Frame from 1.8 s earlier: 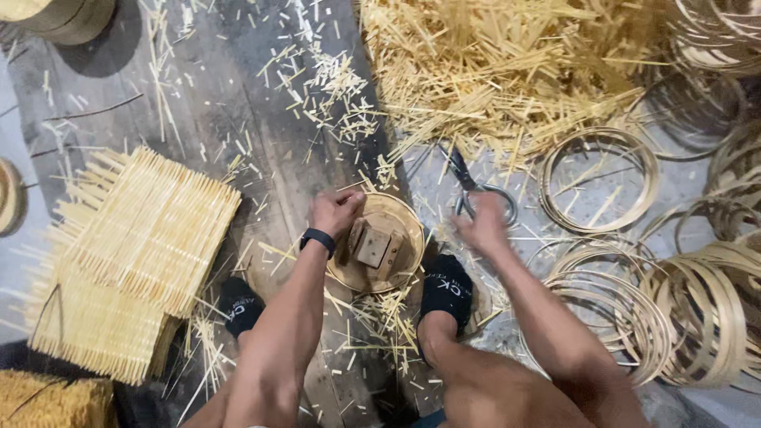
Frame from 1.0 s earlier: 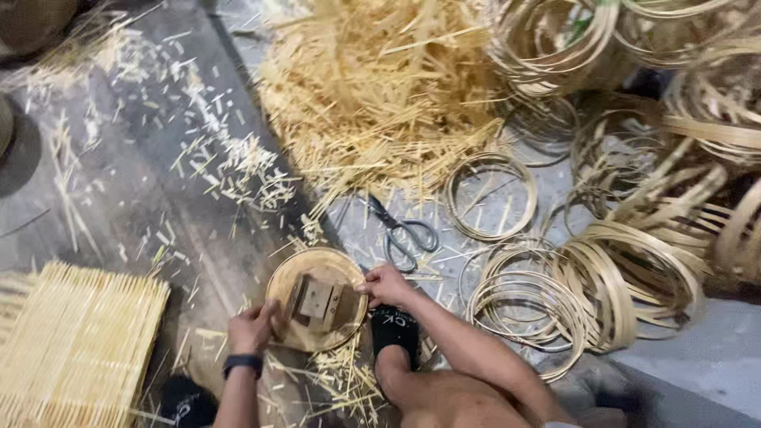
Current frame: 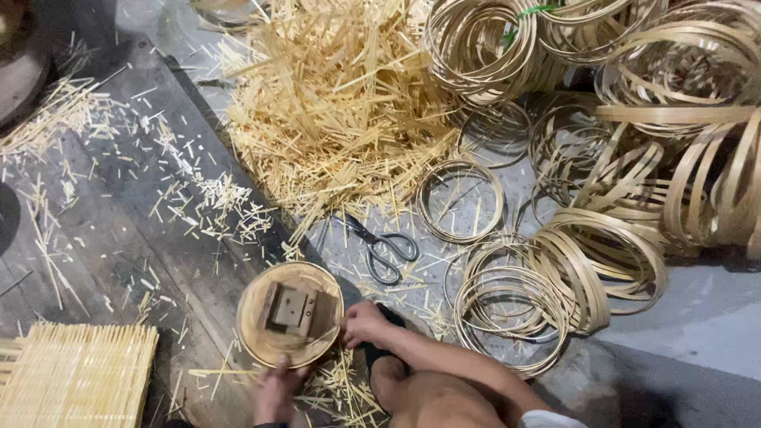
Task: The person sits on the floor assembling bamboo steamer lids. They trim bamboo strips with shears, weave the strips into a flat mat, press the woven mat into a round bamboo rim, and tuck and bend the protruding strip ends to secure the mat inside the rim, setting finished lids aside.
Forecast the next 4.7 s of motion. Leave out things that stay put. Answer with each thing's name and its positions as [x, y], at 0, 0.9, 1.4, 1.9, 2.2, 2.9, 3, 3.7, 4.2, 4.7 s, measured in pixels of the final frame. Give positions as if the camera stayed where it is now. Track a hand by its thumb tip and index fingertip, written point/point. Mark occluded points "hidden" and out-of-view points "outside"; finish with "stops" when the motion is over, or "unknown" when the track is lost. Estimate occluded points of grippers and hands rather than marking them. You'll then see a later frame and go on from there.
round wooden mold with block handle: [290, 314] [292, 282] [344, 263] [310, 285] [284, 295] hidden hidden hidden hidden hidden
round woven bamboo lid: [290, 315] [260, 280] [247, 317] [19, 174] stops
square woven bamboo mat: [81, 380] [81, 380] [81, 380] [81, 380] [81, 380] [252, 301] [257, 301] [271, 316] [251, 310] [251, 310]
thin bamboo rim hoop: hidden hidden hidden hidden hidden hidden hidden hidden [463, 189] [313, 209]
left hand: [280, 355]/[283, 354] [249, 292]/[247, 282] [247, 345]/[252, 338] [280, 293]/[286, 290] [185, 337]/[163, 334] [272, 351]/[271, 331] [295, 359]/[281, 334] [236, 351]/[220, 349] [191, 350]/[132, 360] [323, 249]/[328, 230]
right hand: [331, 313]/[339, 323] [294, 305]/[284, 303] [369, 271]/[348, 269] [333, 263]/[315, 271] [319, 295]/[318, 296] [320, 258]/[313, 263] [316, 269]/[315, 264] [388, 233]/[398, 219] [457, 225]/[454, 219] [340, 288]/[343, 264]

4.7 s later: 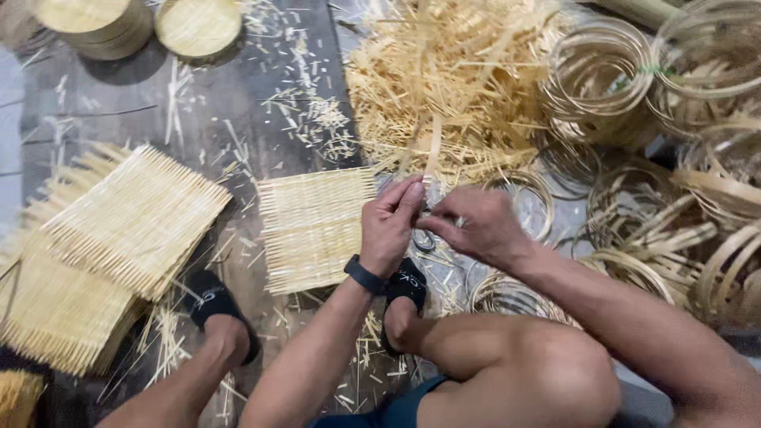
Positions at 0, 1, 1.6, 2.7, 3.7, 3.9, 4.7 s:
square woven bamboo mat: [319, 228] [319, 228] [319, 228] [319, 228] [319, 228] [319, 228] [332, 215]
thin bamboo rim hoop: [428, 155] [337, 172] [336, 185] [330, 225] [332, 227] [330, 228] [338, 227]
left hand: [416, 192]/[423, 181] [254, 165]/[287, 172] [253, 162]/[275, 175] [283, 232]/[277, 229] [287, 237]/[282, 235] [285, 239]/[280, 238] [327, 189]/[324, 183]
right hand: [425, 222]/[437, 205] [402, 132]/[384, 140] [401, 150]/[376, 166] [373, 213]/[376, 206] [375, 217]/[379, 213] [371, 217]/[378, 211] [322, 292]/[314, 252]

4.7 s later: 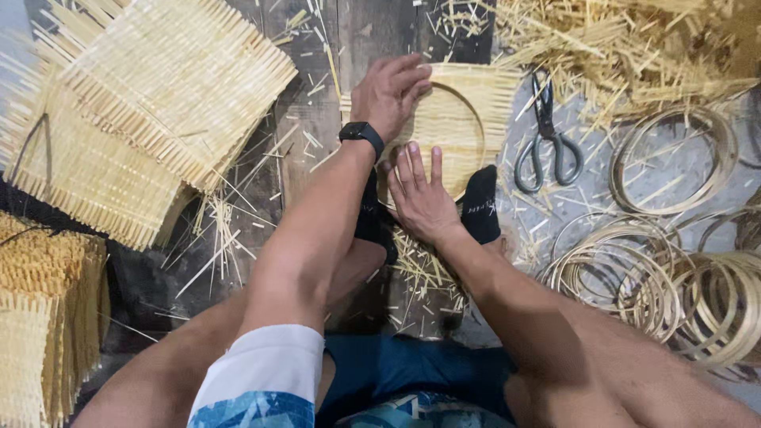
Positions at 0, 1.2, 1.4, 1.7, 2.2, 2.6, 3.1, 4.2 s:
dark metal shears: [546, 137] [546, 137] [546, 137] [546, 137] [537, 167] [479, 177] [495, 149] [491, 136]
round wooden mold with block handle: hidden hidden [433, 142] [415, 152] [416, 143] [416, 142] [431, 152] [437, 163]
square woven bamboo mat: [434, 133] [416, 164] [462, 113] [424, 159] [426, 143] [421, 145] [435, 153] [441, 166]
thin bamboo rim hoop: [430, 140] [409, 161] [448, 111] [415, 155] [416, 146] [416, 145] [431, 152] [437, 166]
left hand: [430, 83]/[428, 70] [424, 118]/[410, 100] [421, 134]/[415, 104] [391, 211]/[403, 189] [435, 161]/[386, 103] [434, 173]/[410, 103] [451, 183]/[438, 115] [442, 182]/[440, 121]
right hand: [390, 210]/[390, 164] [484, 109]/[482, 122] [606, 138]/[621, 138] [564, 171]/[575, 163] [525, 194]/[534, 177] [464, 188]/[472, 198] [508, 173]/[535, 158] [514, 156]/[533, 140]

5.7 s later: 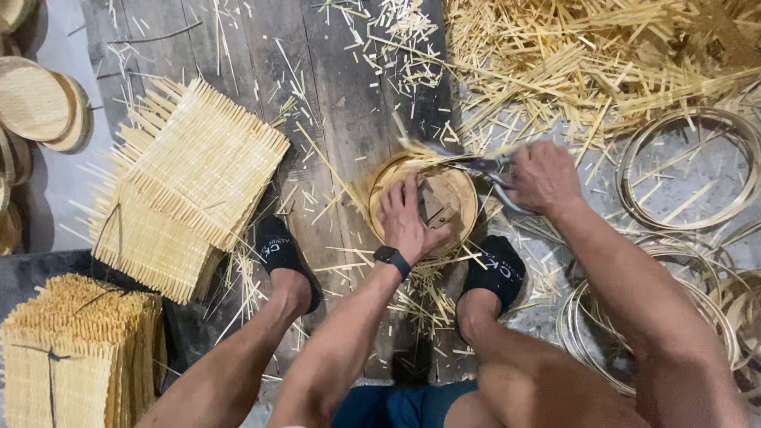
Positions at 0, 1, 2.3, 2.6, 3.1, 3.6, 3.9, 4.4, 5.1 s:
dark metal shears: [482, 169] [493, 170] [555, 145] stops
round wooden mold with block handle: [423, 204] [416, 202] [409, 195] [436, 212] [433, 210] [432, 200] [428, 196] [427, 195] [454, 175]
square woven bamboo mat: [422, 206] [416, 202] [410, 195] [437, 212] [433, 211] [432, 203] [427, 199] [426, 199] [441, 162]
thin bamboo rim hoop: [422, 206] [416, 202] [410, 195] [437, 212] [433, 211] [432, 203] [427, 199] [426, 199] [441, 162]
left hand: [447, 230]/[416, 171] [411, 224]/[422, 172] [387, 138]/[375, 141] [437, 153]/[429, 152] [395, 175]/[387, 173] [384, 191]/[385, 188] [398, 222]/[408, 219] [413, 231]/[416, 226] [411, 180]/[412, 160]
right hand: [505, 179]/[525, 164] [507, 182]/[523, 162] [491, 175]/[502, 157] [463, 173]/[467, 171] [473, 192]/[473, 191] [477, 194]/[472, 193] [470, 212]/[466, 215] [468, 213]/[463, 217] [449, 206]/[452, 188]

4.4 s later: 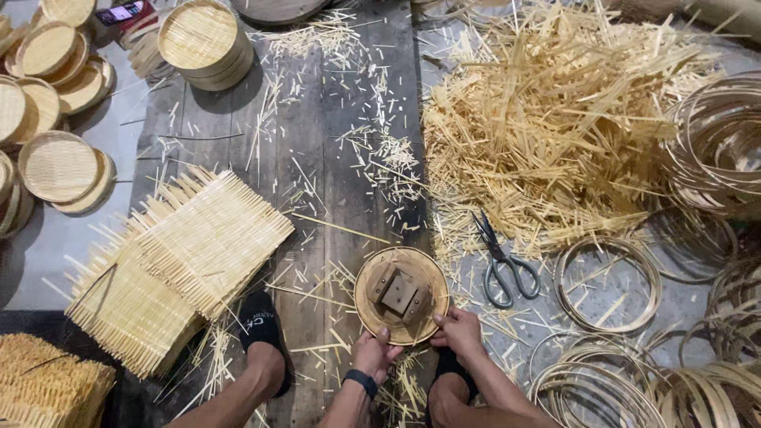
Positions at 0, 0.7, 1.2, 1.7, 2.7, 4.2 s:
round wooden mold with block handle: [401, 295] [426, 275] [475, 289] [421, 282] hidden hidden
square woven bamboo mat: [401, 296] [416, 264] [371, 282] [296, 52] stops
thin bamboo rim hoop: [401, 296] [416, 264] [371, 282] [296, 52] stops
square woven bamboo mat: [214, 244] [214, 244] [214, 244] [214, 244] [366, 261] [374, 271]
left hand: [385, 329]/[388, 325] [392, 274]/[393, 259] [337, 285]/[341, 279] [381, 269]/[383, 270] [360, 311]/[372, 291] [409, 288]/[407, 273]
right hand: [435, 313]/[431, 316] [421, 302]/[423, 288] [497, 310]/[484, 293] [463, 289]/[441, 281] [453, 268]/[442, 265] [726, 318]/[726, 308]

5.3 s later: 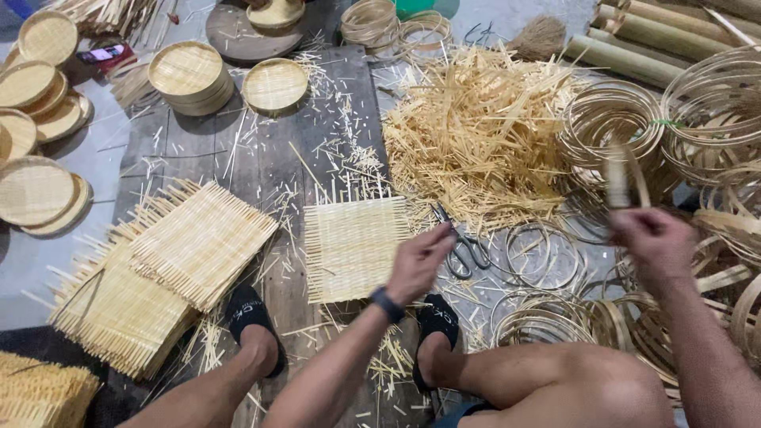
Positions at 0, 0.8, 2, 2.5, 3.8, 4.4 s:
thin bamboo rim hoop: [627, 190] [429, 285] [377, 257] [365, 243] [365, 258] [367, 258]
left hand: [452, 242]/[453, 227] [391, 204]/[406, 226] [315, 204]/[311, 224] [313, 232]/[312, 233] [320, 259]/[318, 255] [352, 225]/[350, 218]
right hand: [623, 225]/[619, 230] [400, 223]/[398, 210] [408, 198]/[395, 216] [406, 231]/[409, 226] [406, 249]/[411, 247] [349, 309]/[349, 261]

